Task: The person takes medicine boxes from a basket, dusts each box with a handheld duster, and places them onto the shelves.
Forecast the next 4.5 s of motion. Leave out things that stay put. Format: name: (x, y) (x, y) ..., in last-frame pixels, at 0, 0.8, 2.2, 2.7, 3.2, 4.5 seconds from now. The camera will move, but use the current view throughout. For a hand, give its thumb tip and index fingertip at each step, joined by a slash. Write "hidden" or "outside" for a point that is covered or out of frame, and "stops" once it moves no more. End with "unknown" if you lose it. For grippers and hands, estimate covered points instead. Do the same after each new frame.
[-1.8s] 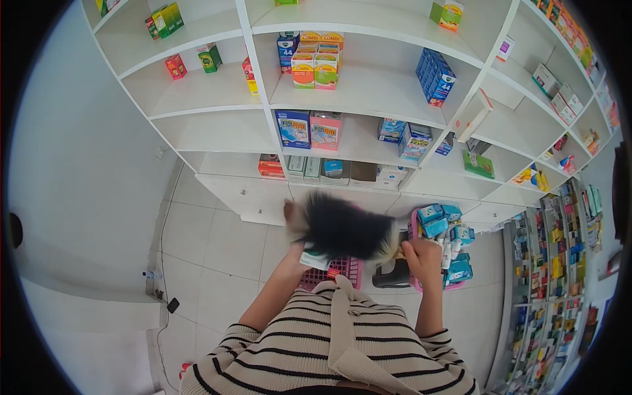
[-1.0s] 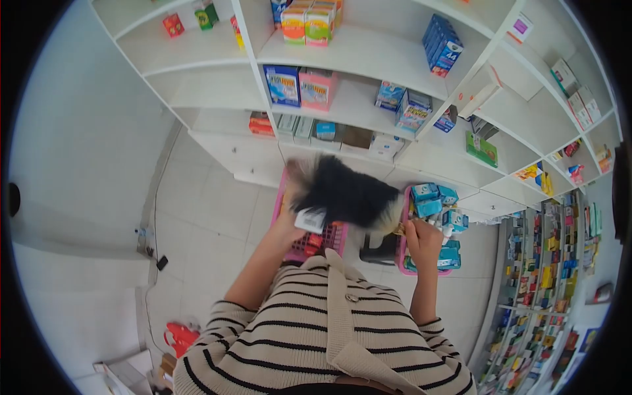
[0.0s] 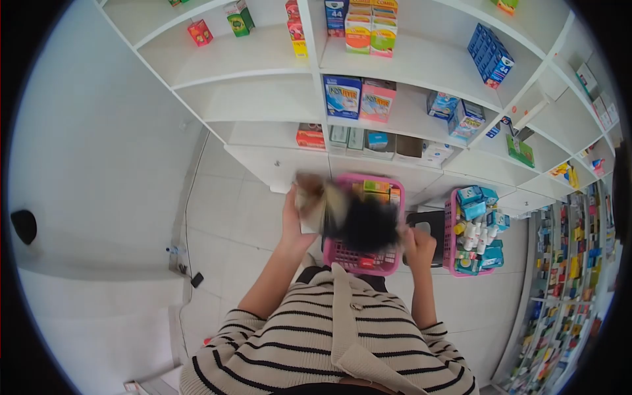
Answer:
black feather duster: (359, 219) (319, 206) (269, 145) (279, 145) (274, 145) (328, 175)
white and green medicine box: (309, 219) (281, 231) outside outside outside outside
left hand: (290, 187)/(310, 184) (272, 205)/(293, 199) outside outside outside (204, 39)/(207, 27)
right hand: (403, 232)/(406, 241) (361, 243)/(364, 250) (285, 185)/(284, 197) (285, 190)/(280, 200) (282, 186)/(277, 199) (323, 229)/(318, 235)

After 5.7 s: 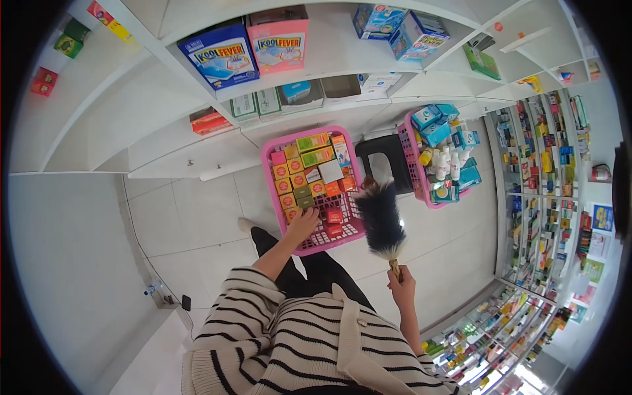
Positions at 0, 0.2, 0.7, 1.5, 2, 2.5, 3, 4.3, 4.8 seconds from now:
black feather duster: (381, 219) (399, 209) (322, 221) (315, 299) (330, 249) (318, 249) (268, 296) (245, 289) (301, 259)
yellow and green medicine box: (309, 214) (327, 227) (280, 244) (300, 258) (286, 293) (286, 279) (234, 257) (206, 234) (216, 285)
left hand: (314, 222)/(317, 213) (322, 236)/(321, 219) (251, 216)/(277, 201) (284, 255)/(317, 240) (252, 260)/(289, 235) (256, 251)/(281, 238) (217, 264)/(239, 245) (199, 247)/(218, 239) (192, 289)/(218, 269)
right hand: (391, 271)/(393, 273) (400, 261)/(400, 269) (380, 247)/(381, 251) (399, 279)/(406, 281) (421, 252)/(422, 258) (399, 265)/(403, 267) (350, 285)/(357, 286) (329, 304)/(338, 303) (374, 276)/(378, 281)

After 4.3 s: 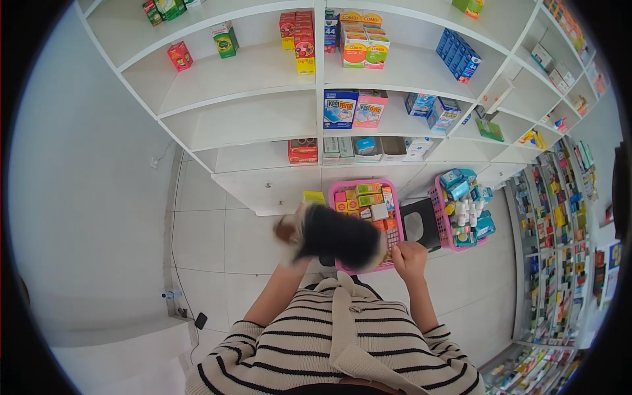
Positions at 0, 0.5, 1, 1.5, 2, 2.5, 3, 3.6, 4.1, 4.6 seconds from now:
black feather duster: (336, 237) (375, 224) (361, 255) (377, 236) (380, 224) (366, 225) (381, 214) (345, 184) (328, 180) (311, 182)
yellow and green medicine box: (313, 201) (331, 210) (342, 209) (361, 204) (363, 248) (340, 227) (289, 195) (160, 6) outside outside
left hand: (304, 210)/(320, 207) (316, 210)/(338, 201) (330, 207)/(355, 210) (343, 214)/(362, 209) (366, 246)/(361, 220) (337, 216)/(346, 207) (287, 191)/(288, 179) outside/(152, 1) outside outside
right hand: (393, 246)/(397, 251) (418, 239)/(420, 246) (417, 244)/(419, 249) (427, 242)/(427, 251) (425, 235)/(423, 246) (413, 237)/(413, 246) (418, 230)/(417, 241) (383, 210)/(381, 223) (360, 207)/(358, 221) (342, 208)/(343, 223)

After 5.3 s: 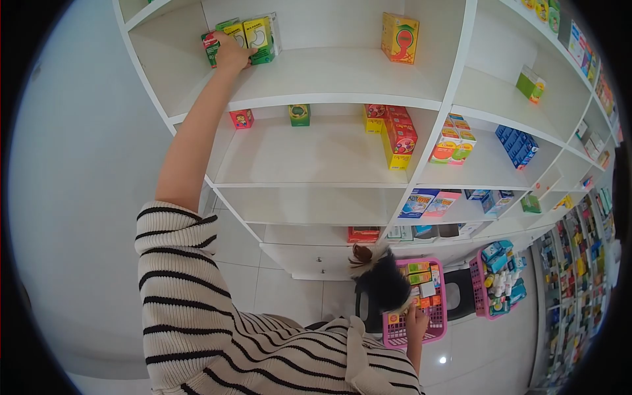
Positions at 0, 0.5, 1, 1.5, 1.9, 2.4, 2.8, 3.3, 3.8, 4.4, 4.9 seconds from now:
black feather duster: (383, 281) (387, 290) (465, 291) (468, 311) (476, 306) (486, 270) (499, 259) (471, 324) (485, 299) (482, 306) (468, 342)
red and white Sangobion box: (427, 289) (427, 289) (427, 289) (431, 287) (434, 289) (464, 310) (466, 311) (451, 296) (460, 328) (454, 332) (457, 306)
left hand: (259, 49)/(227, 40) (246, 47)/(223, 37) (407, 265)/(409, 255) (431, 290)/(436, 278) (435, 297)/(438, 278) (474, 300)/(468, 280) (466, 299)/(461, 284) (442, 303)/(452, 299) (454, 309)/(473, 304) (452, 317)/(468, 310) (445, 316)/(461, 309)
right hand: (412, 305)/(409, 315) (418, 312)/(415, 319) (474, 325)/(468, 331) (479, 338)/(477, 343) (486, 335)/(481, 340) (477, 323)/(481, 305) (481, 319)/(475, 305) (512, 300)/(506, 309) (523, 303)/(522, 306) (520, 308)/(520, 310) (514, 315)/(515, 318)

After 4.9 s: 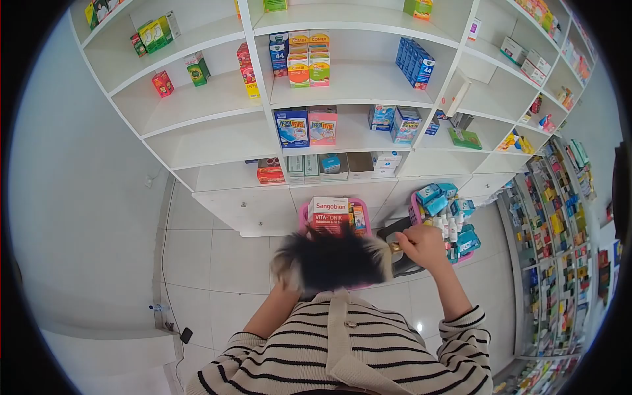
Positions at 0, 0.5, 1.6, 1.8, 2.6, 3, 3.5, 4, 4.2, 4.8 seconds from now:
black feather duster: (334, 261) (342, 225) (348, 221) (352, 218) (350, 218) (353, 218) (333, 227) (353, 236) (353, 226) (329, 212)
red and white Sangobion box: (330, 222) (328, 254) (328, 257) (325, 254) (335, 259) (332, 250) (330, 256) (300, 216) (299, 214) (160, 55)
left hand: (303, 226)/(330, 223) (309, 234)/(333, 229) (312, 236)/(333, 228) (302, 238)/(326, 235) (313, 240)/(329, 236) (332, 249)/(319, 220) (316, 231)/(318, 221) (288, 209)/(314, 202) (289, 210)/(312, 204) (185, 61)/(130, 71)
right hand: (400, 233)/(409, 240) (404, 232)/(409, 242) (407, 229)/(413, 235) (410, 230)/(416, 236) (414, 218)/(422, 227) (413, 222)/(422, 234) (395, 237)/(400, 247) (395, 254)/(393, 261) (392, 253)/(392, 260) (371, 237)/(372, 247)

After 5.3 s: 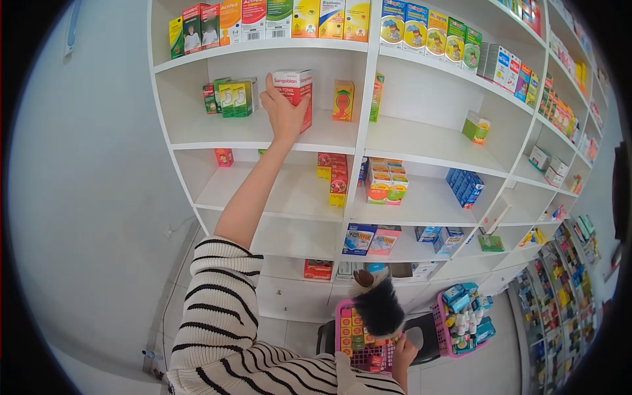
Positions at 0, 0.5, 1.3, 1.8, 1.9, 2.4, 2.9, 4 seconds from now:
black feather duster: (378, 306) (362, 300) (361, 298) (352, 301) (354, 303) (408, 309) (425, 330) (405, 342)
red and white Sangobion box: (293, 99) (308, 92) (269, 89) (266, 89) (265, 89) (275, 102) stops
yellow and orange medicine box: (346, 353) (346, 353) (346, 353) (346, 353) (346, 353) (346, 353) (346, 340) (381, 311)
left hand: (310, 97)/(266, 77) (320, 108)/(294, 86) (281, 101)/(253, 81) (267, 88)/(262, 74) (267, 86)/(262, 75) (325, 242)/(326, 230) (364, 342)/(365, 335) (387, 306)/(391, 304)
right hand: (404, 335)/(400, 344) (383, 331)/(378, 340) (381, 326)/(377, 335) (374, 328)/(371, 337) (375, 331)/(372, 337) (418, 341)/(410, 351) (440, 352)/(432, 361) (443, 338)/(437, 350)

